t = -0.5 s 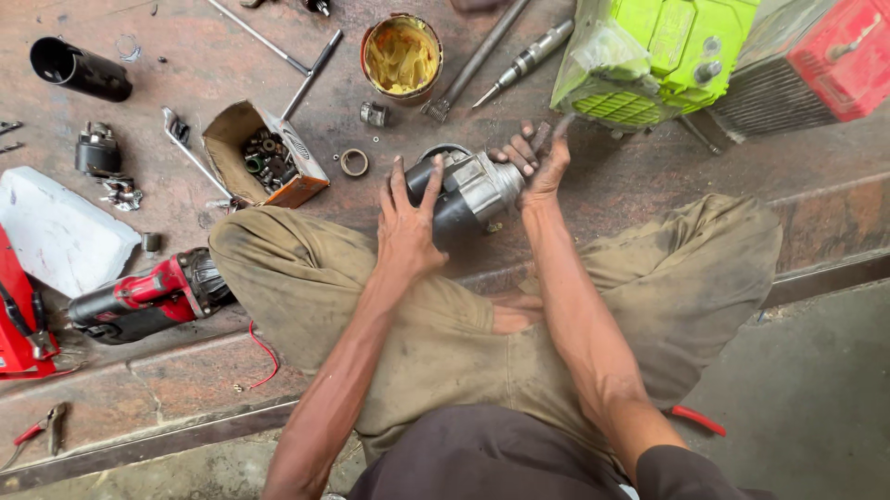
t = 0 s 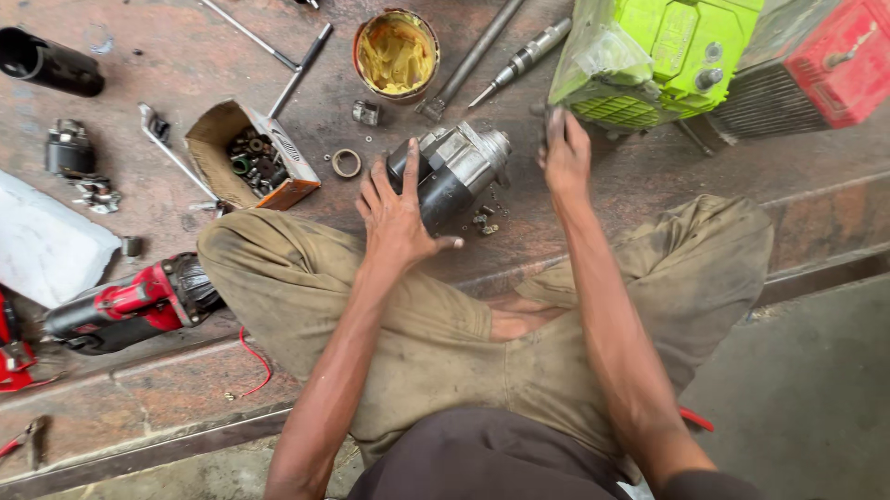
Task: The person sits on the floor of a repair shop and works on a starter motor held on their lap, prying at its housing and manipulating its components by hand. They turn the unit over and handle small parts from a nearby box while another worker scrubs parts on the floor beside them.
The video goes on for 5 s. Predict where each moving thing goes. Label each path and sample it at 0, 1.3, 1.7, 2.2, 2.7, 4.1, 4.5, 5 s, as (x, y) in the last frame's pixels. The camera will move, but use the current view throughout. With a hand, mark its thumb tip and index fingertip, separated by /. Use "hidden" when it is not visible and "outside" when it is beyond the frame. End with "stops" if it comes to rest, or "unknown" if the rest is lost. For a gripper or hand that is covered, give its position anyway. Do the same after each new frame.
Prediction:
black and silver starter motor: (445, 174) (445, 164) (464, 185) (465, 185) (470, 188) stops
small dark piece of sandpaper: (555, 118) (516, 155) (525, 167) (528, 158) (540, 183) (536, 192) (528, 176) (501, 182)
left hand: (457, 243)/(408, 140) (461, 215)/(458, 115) (465, 240)/(486, 143) (460, 236)/(487, 141) (464, 238)/(489, 143) (456, 241)/(483, 147) (459, 239)/(476, 126) (462, 242)/(473, 118)
right hand: (550, 112)/(529, 113) (499, 143)/(501, 132) (514, 166)/(512, 150) (507, 175)/(504, 163) (524, 175)/(520, 163) (528, 188)/(526, 174) (516, 181)/(518, 165) (499, 188)/(493, 176)

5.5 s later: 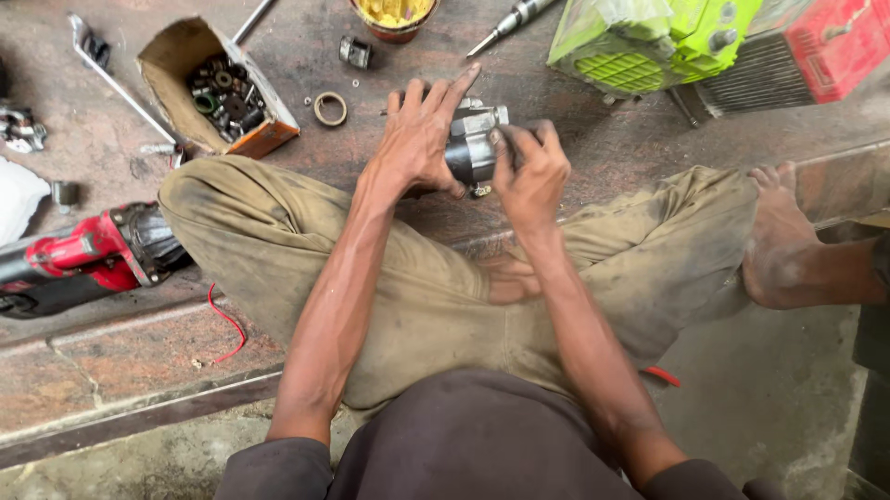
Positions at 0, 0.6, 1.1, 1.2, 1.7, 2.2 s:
small dark piece of sandpaper: (509, 147) (513, 147) (517, 146) (490, 172) (525, 144) hidden
right hand: (489, 145)/(493, 135) (484, 145)/(489, 137) (494, 148)/(505, 146) (491, 152)/(501, 149) (496, 144)/(502, 136) (496, 121)/(495, 103)

